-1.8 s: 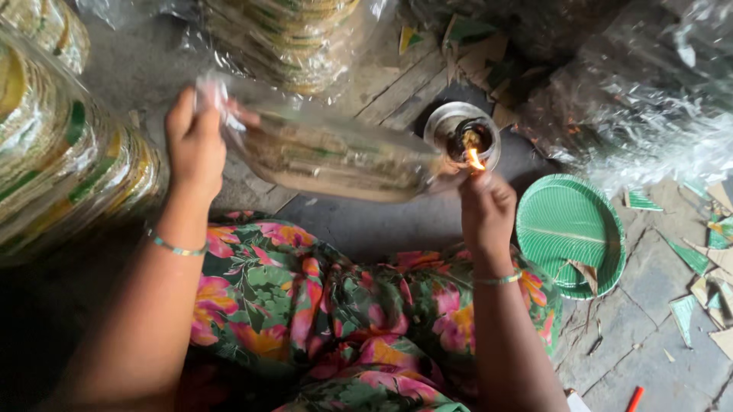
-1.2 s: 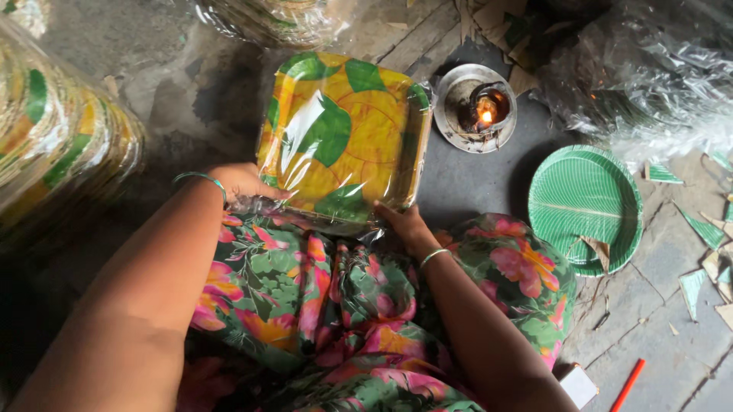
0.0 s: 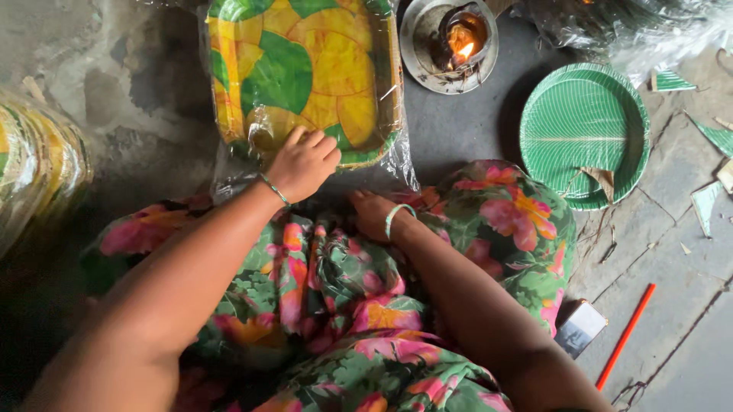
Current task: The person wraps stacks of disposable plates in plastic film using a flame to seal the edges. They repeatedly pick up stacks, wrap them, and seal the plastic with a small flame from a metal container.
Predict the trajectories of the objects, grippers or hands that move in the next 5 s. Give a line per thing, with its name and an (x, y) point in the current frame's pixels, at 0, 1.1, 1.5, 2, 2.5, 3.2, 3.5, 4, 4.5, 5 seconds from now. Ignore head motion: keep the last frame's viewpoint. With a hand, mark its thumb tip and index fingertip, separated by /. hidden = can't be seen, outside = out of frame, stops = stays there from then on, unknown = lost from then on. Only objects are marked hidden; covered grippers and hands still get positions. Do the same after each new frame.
stack of yellow-green square plates in plastic film: (305, 74) (270, 67) (272, 63) (283, 61) (282, 61) (282, 59) (280, 60) (279, 67) (272, 70) (271, 66)
left hand: (336, 167)/(339, 150) (358, 173)/(357, 169) (346, 149)/(342, 138) (355, 144)/(359, 116) (356, 158)/(358, 116) (354, 145)/(369, 118) (359, 151)/(370, 142) (352, 159)/(356, 155) stops
right hand: (345, 217)/(345, 198) (373, 119)/(375, 125) (366, 116)/(358, 132) (382, 120)/(380, 123) (384, 127)/(388, 121) (379, 121)/(377, 121) (381, 122)/(382, 119) (374, 124)/(367, 125) (372, 127)/(369, 130) (389, 132)/(391, 129)

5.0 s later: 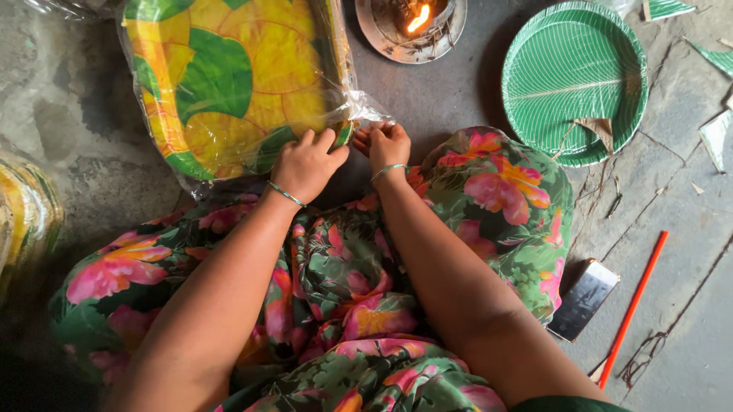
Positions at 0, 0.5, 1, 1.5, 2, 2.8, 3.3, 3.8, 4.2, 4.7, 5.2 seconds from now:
stack of yellow-green square plates in plastic film: (237, 76) (243, 81) (242, 79) (241, 72) (242, 74) (254, 79) (251, 82) (254, 80) (255, 78) (259, 70) (265, 66)
left hand: (334, 157)/(339, 152) (338, 157)/(343, 155) (339, 157)/(348, 148) (350, 148)/(345, 98) (343, 152)/(362, 106) (345, 166)/(343, 141) (347, 173)/(341, 136) (345, 178)/(343, 135) (344, 174)/(346, 126) (313, 183)/(318, 145) (240, 158)/(162, 104)
right hand: (373, 122)/(375, 119) (360, 116)/(355, 122) (382, 132)/(375, 136) (409, 111)/(403, 108) (334, 91)/(347, 49) (364, 49)/(358, 47) (354, 45)/(349, 42) (366, 56)/(363, 47) (371, 102)/(366, 101) (610, 97)/(643, 79) (332, 153)/(347, 73)

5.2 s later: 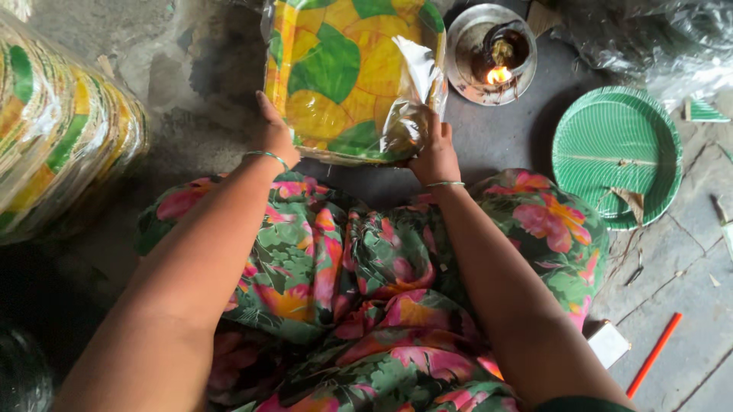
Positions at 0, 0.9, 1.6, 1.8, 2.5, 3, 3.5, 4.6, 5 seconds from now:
stack of yellow-green square plates in plastic film: (353, 74) (358, 77) (360, 67) (364, 71) outside (374, 8) (367, 44) (371, 163) (344, 141)
left hand: (301, 148)/(253, 84) (293, 82)/(221, 71) (294, 110)/(295, 135) (296, 125)/(299, 134) (229, 26)/(224, 26) (173, 9)/(160, 34) (178, 38)/(174, 34) (375, 33)/(360, 46) outside/(345, 2)
right hand: (387, 164)/(423, 97) (422, 104)/(466, 101) (443, 127)/(433, 137) (447, 126)/(439, 134) (530, 81)/(532, 81) (549, 109)/(530, 105) (496, 140)/(487, 152) (472, 127)/(493, 134) (438, 159)/(449, 133)

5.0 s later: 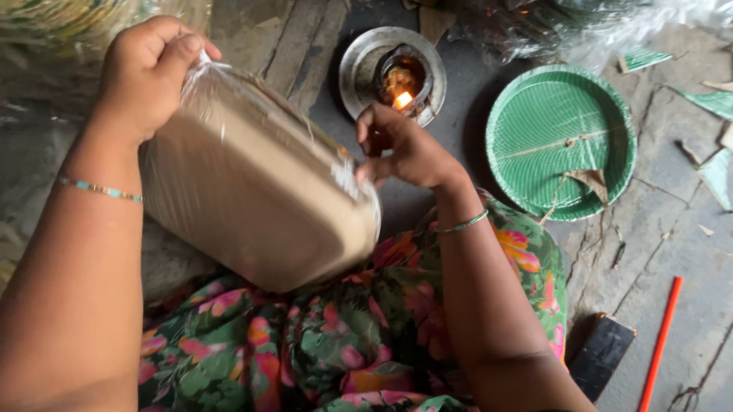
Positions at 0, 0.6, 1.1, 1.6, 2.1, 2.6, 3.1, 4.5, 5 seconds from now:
stack of yellow-green square plates in plastic film: (263, 183) (265, 229) (270, 229) (316, 177) (305, 185) (263, 207) (266, 147) (276, 156) (320, 177)
left hand: (203, 38)/(211, 57) (147, 147)/(150, 151) (154, 129)/(168, 129) (261, 177)/(229, 140) (248, 169)/(226, 157) (200, 247)/(156, 147) (260, 247)/(247, 184) (96, 98)/(95, 88) (231, 77)/(233, 84)
right hand: (356, 171)/(360, 142) (319, 233)/(287, 183) (270, 174)/(281, 166) (419, 96)/(408, 99) (398, 108)/(395, 121) (366, 213)/(334, 156) (346, 163)/(359, 137) (425, 108)/(422, 107) (409, 107)/(413, 101)

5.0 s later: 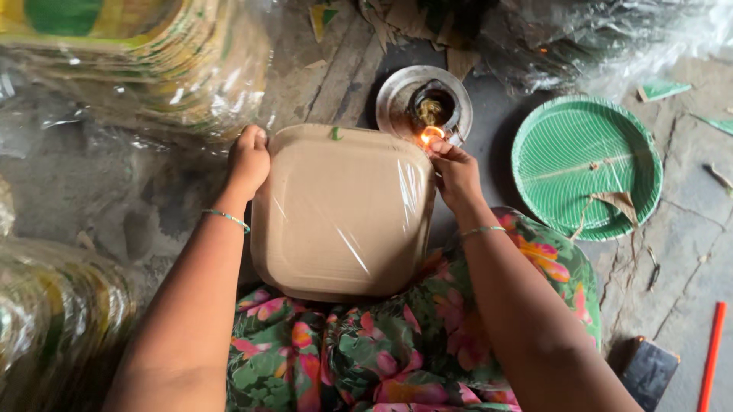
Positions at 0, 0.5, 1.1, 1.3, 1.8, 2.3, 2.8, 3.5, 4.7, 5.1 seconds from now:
stack of yellow-green square plates in plastic film: (341, 213) (346, 213) (329, 231) (328, 238) (346, 208) (346, 205) (310, 236) outside hidden hidden
stack of yellow-green square plates in plastic film: (86, 21) (86, 21) (86, 21) (86, 21) (86, 21) (86, 21) (86, 21) (86, 21) outside outside
left hand: (264, 123)/(265, 129) (267, 136)/(271, 137) (294, 145)/(296, 146) (359, 158)/(350, 157) (220, 130)/(267, 159) (287, 195)/(277, 192) (264, 243)/(225, 178) outside (187, 30)/outside outside
right hand: (428, 147)/(431, 141) (426, 138)/(441, 142) (370, 190)/(361, 165) (372, 181)/(371, 170) (436, 127)/(425, 132) (430, 138)/(425, 145) (390, 192)/(379, 191) (442, 124)/(436, 133) (374, 243)/(370, 241) (355, 204)/(352, 188)

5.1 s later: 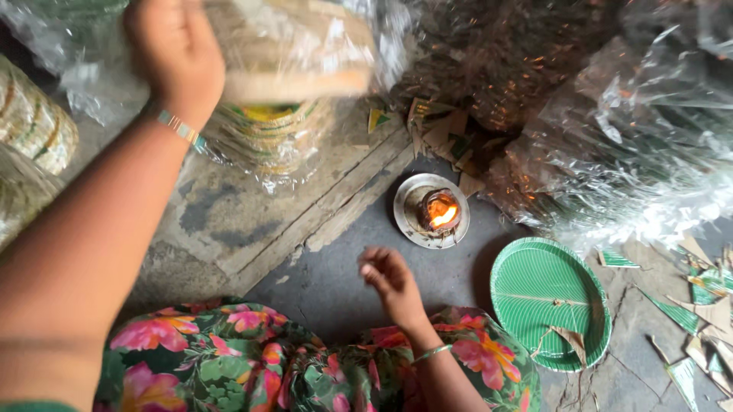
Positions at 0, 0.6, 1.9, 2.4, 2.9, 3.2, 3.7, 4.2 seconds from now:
stack of yellow-green square plates in plastic film: (286, 48) (318, 207) (335, 216) (350, 294) (351, 244) (368, 93) (338, 113) (333, 254)
left hand: outside (164, 98)/(180, 102) (271, 245)/(276, 266) (169, 262)/(165, 253) (213, 161)/(212, 160) (236, 147)/(229, 145) (214, 148)/(211, 143) (305, 160)/(306, 159)
right hand: (362, 266)/(363, 252) (456, 210)/(446, 214) (403, 259)/(396, 269) (534, 276)/(521, 260) (492, 212)/(484, 208) (437, 219)/(434, 218) (408, 232)/(404, 239) (419, 228)/(415, 235)

